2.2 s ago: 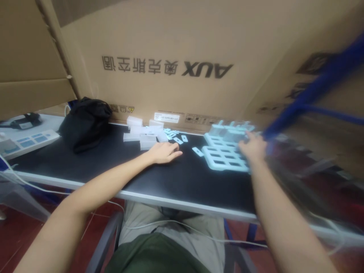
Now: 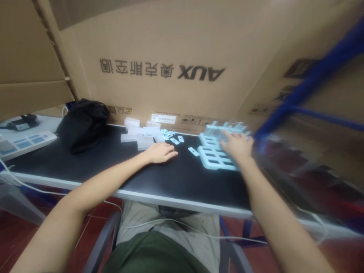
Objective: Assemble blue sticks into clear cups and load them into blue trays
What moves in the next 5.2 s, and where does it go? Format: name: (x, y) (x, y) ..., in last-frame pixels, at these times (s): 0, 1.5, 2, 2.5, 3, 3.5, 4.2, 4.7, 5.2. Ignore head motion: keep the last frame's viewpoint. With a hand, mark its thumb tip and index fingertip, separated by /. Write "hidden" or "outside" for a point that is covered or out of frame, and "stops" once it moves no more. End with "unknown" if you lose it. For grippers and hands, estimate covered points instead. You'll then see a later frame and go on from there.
blue slotted lid: (193, 152) (184, 154) (181, 155) (181, 155) (178, 156) (178, 156) (181, 154) stops
clear plastic cup: (158, 136) (158, 136) (158, 136) (158, 136) (158, 136) (158, 136) (158, 136) (158, 133) (178, 124)
left hand: (177, 153)/(171, 155) (172, 155)/(173, 154) (173, 156)/(173, 156) (173, 157)/(176, 156) (172, 156)/(172, 156) (171, 156)/(172, 157) (172, 156)/(175, 157) (178, 162)/(175, 160) (177, 162)/(176, 160)
right hand: (222, 139)/(223, 132) (184, 152)/(185, 153) (183, 152)/(181, 151) (183, 154)/(182, 153) (184, 153)/(182, 154) (183, 153)/(182, 153) (174, 133)/(170, 131) (157, 139)/(160, 132) (180, 122)/(179, 120)

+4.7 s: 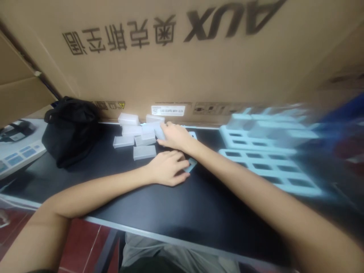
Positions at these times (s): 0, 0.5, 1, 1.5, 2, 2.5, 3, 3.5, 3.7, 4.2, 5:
blue slotted lid: (191, 165) (190, 170) (192, 168) (185, 165) (187, 165) (186, 165) (184, 165) (182, 169) (180, 171) (176, 168) (169, 162)
clear plastic cup: (160, 131) (186, 120) (212, 149) (196, 158) (195, 158) (193, 158) (190, 164) (189, 167) (187, 169) (185, 159) (183, 159)
left hand: (187, 174)/(183, 168) (185, 174)/(184, 169) (187, 170)/(187, 164) (186, 170)/(186, 159) (186, 170)/(186, 160) (186, 170)/(185, 161) (185, 170)/(184, 161) (183, 173)/(184, 167) (183, 175)/(182, 170) (183, 166)/(182, 160) (180, 169)/(176, 152)
right hand: (158, 140)/(162, 130) (188, 118)/(187, 113) (214, 149)/(211, 141) (198, 159)/(194, 148) (199, 158)/(192, 146) (197, 158)/(190, 147) (196, 161)/(190, 156) (195, 163)/(187, 153) (194, 164)/(185, 153) (188, 163)/(187, 143) (192, 161)/(190, 139)

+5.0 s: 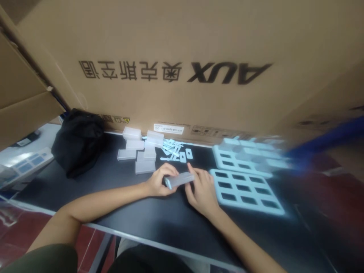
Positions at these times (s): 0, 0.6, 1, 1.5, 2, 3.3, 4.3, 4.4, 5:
blue slotted lid: (168, 183) (177, 187) (183, 185) (180, 180) (176, 168) (246, 153) hidden hidden hidden
clear plastic cup: (180, 180) (168, 186) (172, 184) (171, 177) (168, 168) (242, 157) hidden hidden hidden
blue plastic stick: hidden hidden hidden (174, 148) (197, 165) (256, 150) hidden hidden hidden
left hand: (177, 188)/(176, 177) (177, 195)/(183, 181) (181, 194)/(185, 176) (181, 185)/(181, 175) (176, 172)/(174, 164) (184, 192)/(194, 177) (181, 193)/(191, 190) (181, 194)/(190, 190) (180, 183)/(180, 174)
right hand: (188, 181)/(187, 164) (175, 154)/(172, 153) (171, 152)/(171, 152) (175, 149)/(175, 149) (202, 164)/(200, 167) (230, 154)/(248, 147) (237, 150)/(242, 151) (236, 150)/(244, 151) (230, 152)/(241, 148)

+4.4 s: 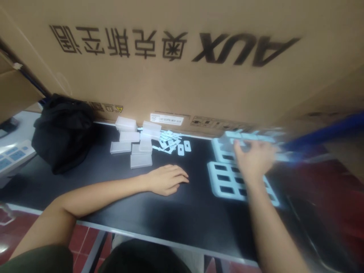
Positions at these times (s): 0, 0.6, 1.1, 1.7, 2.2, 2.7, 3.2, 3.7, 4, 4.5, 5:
blue slotted lid: (181, 149) (181, 149) (183, 153) (186, 158) (194, 160) (187, 175) (182, 186) (176, 189) (177, 184) (179, 184) (185, 182)
clear plastic cup: (146, 142) (146, 142) (143, 141) (167, 152) (179, 178) (172, 175) (174, 185) (174, 190) (174, 191) (173, 192) (175, 183)
left hand: (178, 186)/(187, 182) (176, 175)/(177, 165) (152, 148)/(151, 142) (174, 158)/(176, 155) (182, 195)/(187, 190) (184, 193)/(177, 167) (183, 200)/(181, 181) (179, 196)/(186, 187) (177, 196)/(186, 192) (172, 189)/(178, 185) (183, 194)/(183, 183)
right hand: (236, 141)/(242, 141) (230, 143)/(241, 138) (182, 162)/(183, 158) (190, 163)/(185, 158) (195, 162)/(193, 160) (188, 172)/(189, 170) (184, 178)/(182, 184) (184, 182)/(182, 189) (180, 188)/(178, 180) (185, 190)/(177, 170) (183, 146)/(177, 148)

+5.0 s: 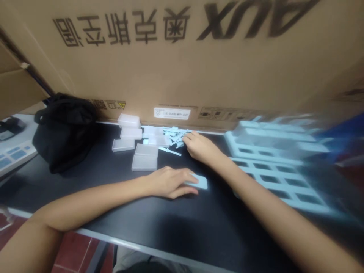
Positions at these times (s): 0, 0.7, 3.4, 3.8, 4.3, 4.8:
clear plastic cup: (185, 184) (180, 179) (279, 148) (277, 147) hidden hidden
blue plastic stick: (183, 139) (213, 162) hidden hidden hidden hidden
blue plastic stick: (170, 151) (170, 151) (170, 151) (170, 151) (189, 166) (185, 163)
left hand: (195, 196)/(194, 183) (193, 193)/(194, 168) (191, 193)/(193, 191) (186, 181)/(185, 175) (187, 189)/(190, 187) (188, 181)/(182, 176)
right hand: (190, 142)/(184, 145) (204, 162)/(214, 138) (284, 138)/(288, 143) (280, 139)/(285, 144) (199, 159)/(192, 148) (192, 158)/(186, 152)

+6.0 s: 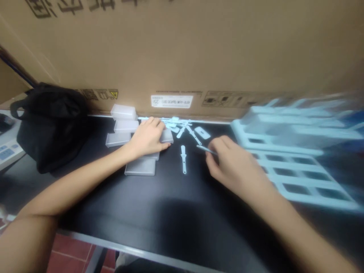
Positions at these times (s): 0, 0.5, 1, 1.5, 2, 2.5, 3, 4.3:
blue slotted lid: (206, 149) (211, 145) (198, 168) (197, 179) (193, 183) (191, 188) (197, 187) (199, 178)
clear plastic cup: (162, 136) (202, 236) (187, 167) (183, 181) (181, 186) (179, 191) (185, 187) (186, 179)
blue plastic stick: (184, 159) (184, 159) (184, 159) (184, 159) (184, 159) (185, 156) (201, 155) (217, 172)
left hand: (168, 142)/(163, 130) (196, 247)/(204, 234) (198, 184)/(192, 144) (195, 210)/(198, 161) (197, 216)/(204, 172) (191, 208)/(196, 184) (192, 206)/(203, 171) (198, 193)/(188, 180)
right hand: (211, 152)/(211, 156) (210, 146)/(219, 133) (191, 167)/(195, 165) (188, 177)/(195, 165) (192, 178)/(197, 173) (191, 163)/(187, 162) (205, 162)/(202, 161) (200, 171)/(205, 176)

